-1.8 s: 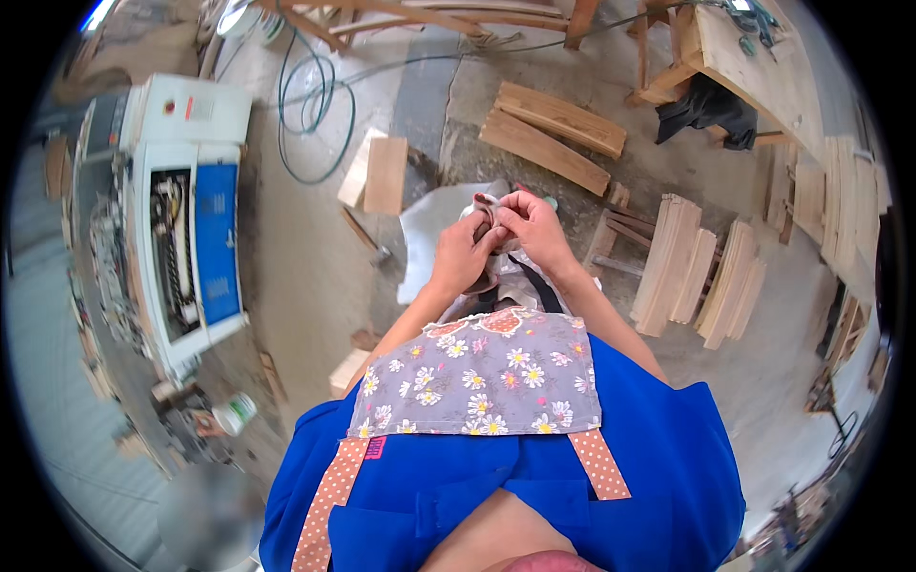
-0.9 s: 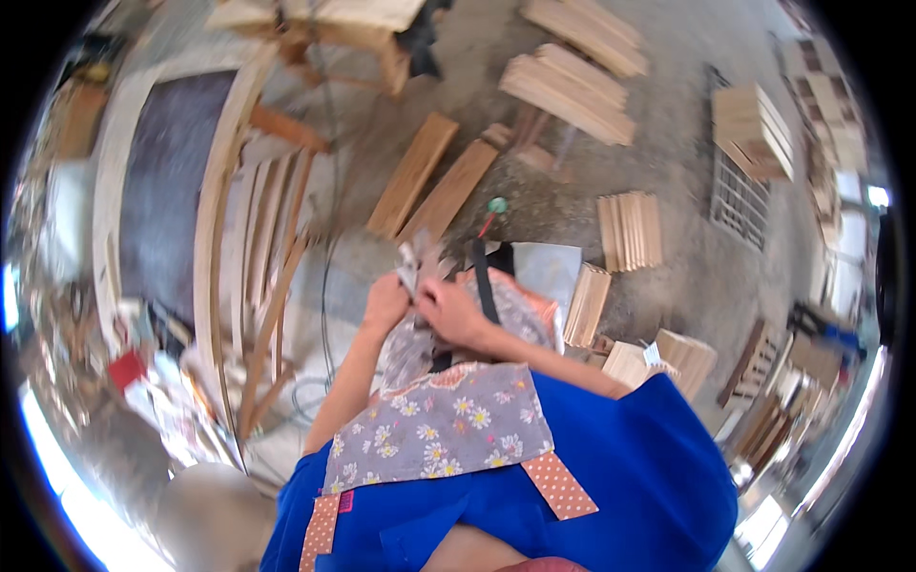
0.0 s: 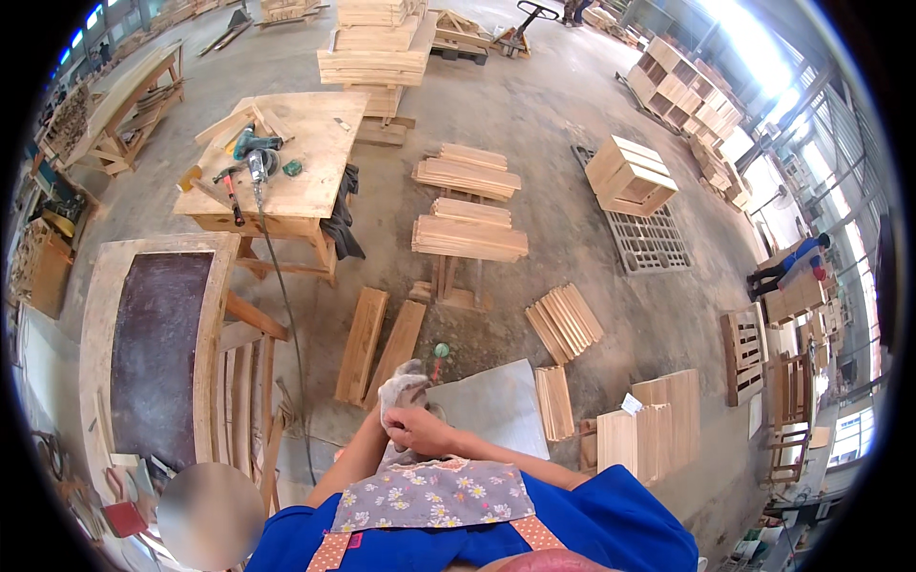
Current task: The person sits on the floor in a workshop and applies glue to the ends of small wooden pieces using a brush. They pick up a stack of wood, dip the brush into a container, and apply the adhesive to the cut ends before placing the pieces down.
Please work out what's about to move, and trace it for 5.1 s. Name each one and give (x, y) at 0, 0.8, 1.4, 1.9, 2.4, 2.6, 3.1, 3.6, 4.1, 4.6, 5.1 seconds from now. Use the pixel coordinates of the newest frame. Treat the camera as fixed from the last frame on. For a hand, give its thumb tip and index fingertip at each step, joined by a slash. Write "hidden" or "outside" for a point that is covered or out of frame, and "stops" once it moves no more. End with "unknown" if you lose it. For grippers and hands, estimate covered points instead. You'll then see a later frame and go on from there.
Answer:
left hand: (415, 381)/(420, 370) (405, 337)/(407, 332) (411, 355)/(414, 349) (442, 384)/(443, 384) (458, 417)/(451, 407) (461, 423)/(455, 413) (453, 420)/(447, 414) (446, 412)/(443, 408) (462, 421)/(460, 417) (453, 417)/(444, 404) (447, 425)/(433, 408)
right hand: (392, 429)/(396, 429) (474, 334)/(447, 341) (462, 351)/(455, 348) (448, 397)/(445, 397) (458, 387)/(444, 388) (460, 394)/(446, 388) (472, 399)/(469, 386) (443, 432)/(441, 429) (452, 398)/(446, 388) (454, 379)/(442, 375) (455, 396)/(448, 396)

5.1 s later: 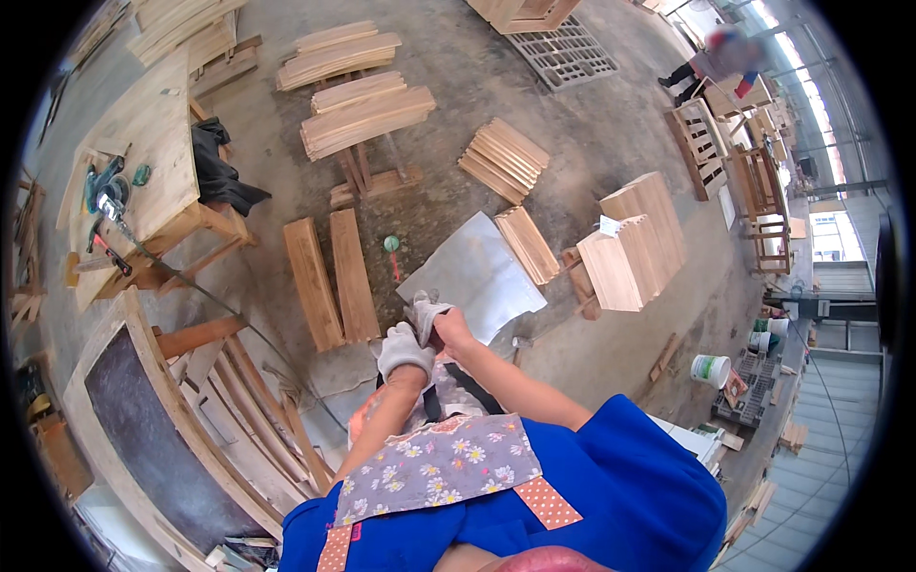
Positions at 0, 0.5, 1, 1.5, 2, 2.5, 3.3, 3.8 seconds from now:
left hand: (429, 344)/(407, 333) (442, 345)/(428, 339) (457, 332)/(449, 324) (526, 294)/(518, 289) (405, 336)/(399, 341) (380, 412)/(374, 422) (411, 419)/(410, 427) (413, 397)/(411, 401)
right hand: (422, 306)/(416, 309) (409, 298)/(396, 306) (415, 290)/(402, 284) (492, 253)/(471, 265) (539, 331)/(540, 333) (493, 389)/(492, 387) (532, 372)/(530, 375) (522, 370)/(522, 371)

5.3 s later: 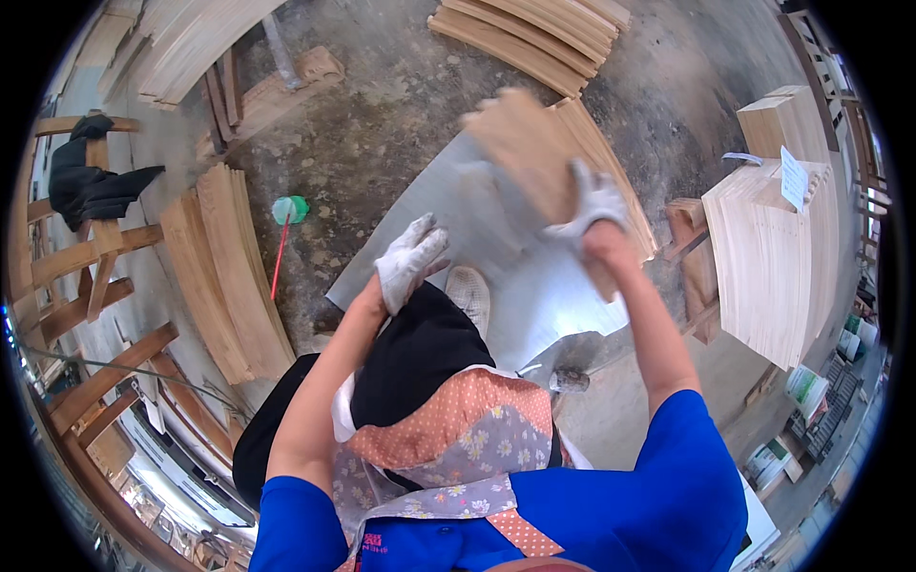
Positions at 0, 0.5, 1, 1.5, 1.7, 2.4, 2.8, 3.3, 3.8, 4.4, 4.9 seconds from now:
bundle of short wooden boards with tenons: (535, 164) (343, 207) (335, 200) (353, 201) (349, 207) (210, 258) (170, 366) (239, 330) (165, 312) (190, 316) (214, 314)
single curved wooden board: (508, 54) (503, 51) (485, 45) (490, 204) (484, 206) hidden hidden hidden hidden hidden hidden
left hand: (433, 234)/(437, 219) (362, 230)/(355, 224) (351, 226)/(349, 221) (363, 224)/(357, 213) (360, 240)/(355, 226) (165, 301)/(163, 236) (112, 381)/(103, 341) (141, 290)/(155, 265) (112, 360)/(106, 337) (141, 368)/(142, 346) (145, 349)/(152, 330)
right hand: (553, 231)/(579, 162) (535, 87)/(539, 73) (532, 74)/(532, 69) (525, 235)/(526, 226) (501, 265)/(506, 266) (216, 175)/(219, 152) (192, 382)/(182, 290) (190, 326)/(215, 297) (271, 211)/(307, 160) (347, 191)/(317, 181) (347, 108)/(337, 95)

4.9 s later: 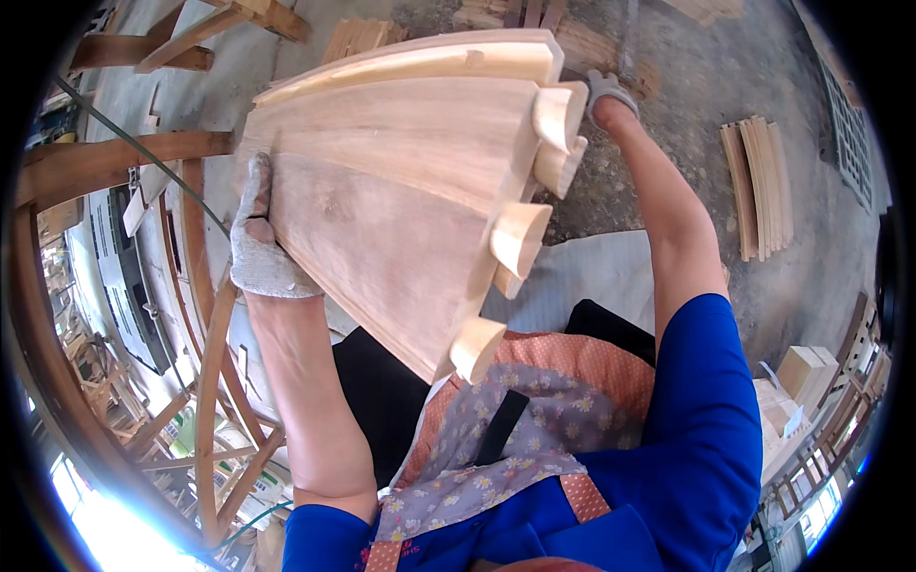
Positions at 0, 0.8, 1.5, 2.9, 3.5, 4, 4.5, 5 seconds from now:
bundle of short wooden boards with tenons: (408, 193) (465, 197) (561, 206) (601, 345) (474, 296) (465, 246) (503, 327) (512, 132)
white foam sheet: (580, 279) (573, 279) (568, 256) (543, 274) (545, 263) (565, 213) stops
left hand: (263, 164)/(284, 144) (245, 156)/(270, 124) (220, 165)/(242, 122) (259, 201)/(281, 175) (263, 211)/(281, 179) (305, 186)/(326, 128) (435, 348)/(506, 200) (517, 215)/(508, 149)
right hand: (587, 96)/(585, 77) (545, 238)/(542, 232) (530, 223)/(529, 214) (533, 344)/(539, 355) (506, 273)/(507, 272) (687, 305)/(617, 226) (548, 421)/(625, 339) (573, 223)/(587, 165)

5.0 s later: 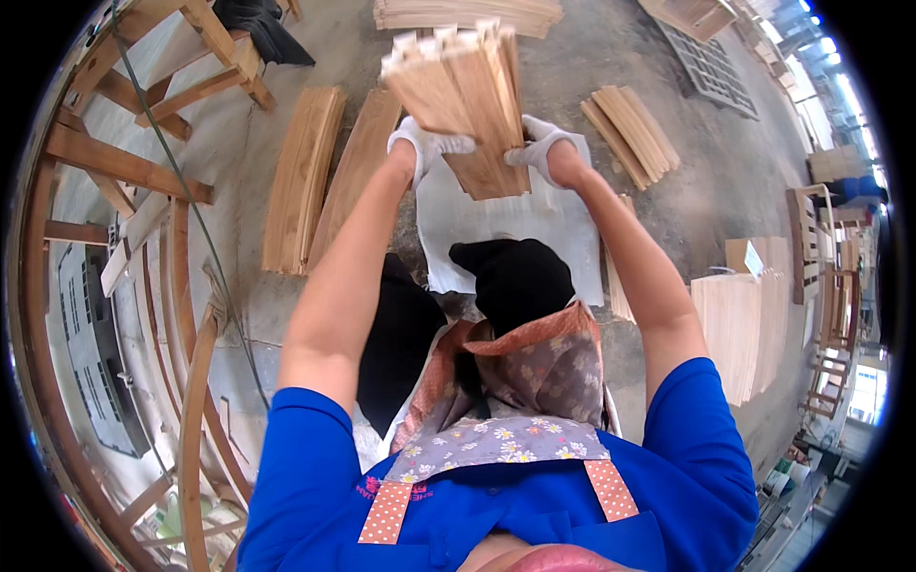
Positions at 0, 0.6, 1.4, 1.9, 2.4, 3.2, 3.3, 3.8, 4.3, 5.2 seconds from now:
bundle of short wooden boards with tenons: (465, 112) (461, 174) (461, 166) (450, 157) (448, 146) (411, 126) (408, 121) (399, 123) (398, 125) (405, 117)
red-handled glue brush: (469, 99) (469, 99) (469, 99) hidden hidden hidden (519, 96) (524, 119) (517, 117) (529, 94)
left hand: (479, 147)/(464, 123) (463, 195)/(452, 179) (464, 182)/(455, 165) (431, 111)/(432, 118) (423, 111)/(430, 117) (385, 88)/(391, 89) (377, 87)/(384, 87) (369, 93)/(375, 95) (367, 99)/(369, 101) (370, 99)/(379, 101)
right hand: (512, 157)/(510, 127) (486, 179)/(485, 176) (490, 178)/(484, 165) (466, 116)/(461, 131) (461, 117)/(456, 130) (480, 102)/(482, 102) (500, 93)/(500, 96) (518, 107)/(514, 112) (512, 106)/(508, 111) (561, 106)/(549, 103)

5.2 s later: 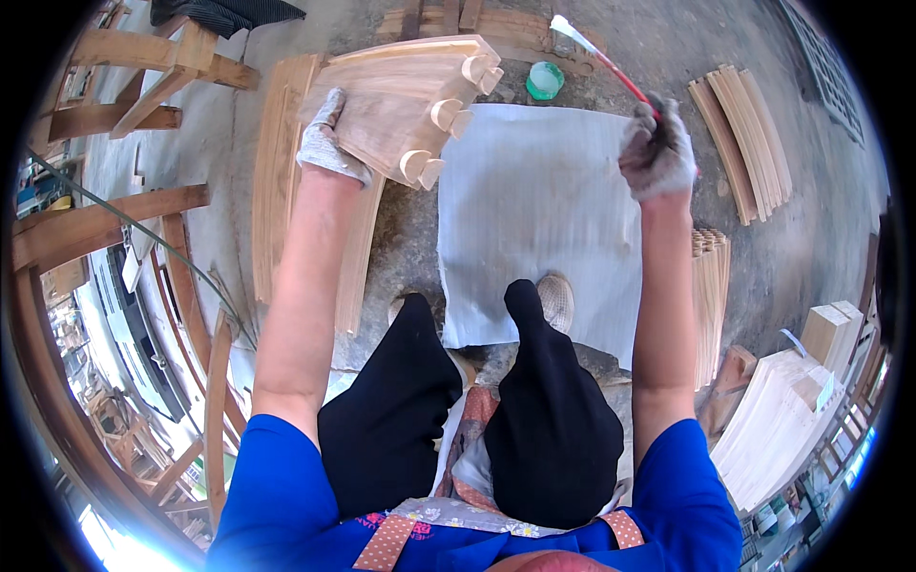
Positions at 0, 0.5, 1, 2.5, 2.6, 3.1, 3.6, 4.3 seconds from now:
bundle of short wooden boards with tenons: (401, 107) (406, 105) (413, 104) (417, 118) (419, 114) (420, 114) (418, 114) (398, 108)
red-handled glue brush: (615, 70) (615, 157) (631, 185) (617, 218) (599, 221) (581, 245) (617, 252) (608, 92)
left hand: (335, 91)/(357, 85) (347, 91)/(371, 81) (350, 87)/(378, 75) (356, 89)/(388, 79) (355, 91)/(390, 81) (355, 91)/(391, 80) (355, 97)/(386, 81) (335, 93)/(359, 86)
right hand: (670, 109)/(650, 100) (677, 210)/(659, 166) (681, 240)/(672, 196) (665, 278)/(658, 240) (654, 281)/(645, 243) (618, 302)/(625, 296) (634, 322)/(639, 319) (599, 88)/(593, 79)

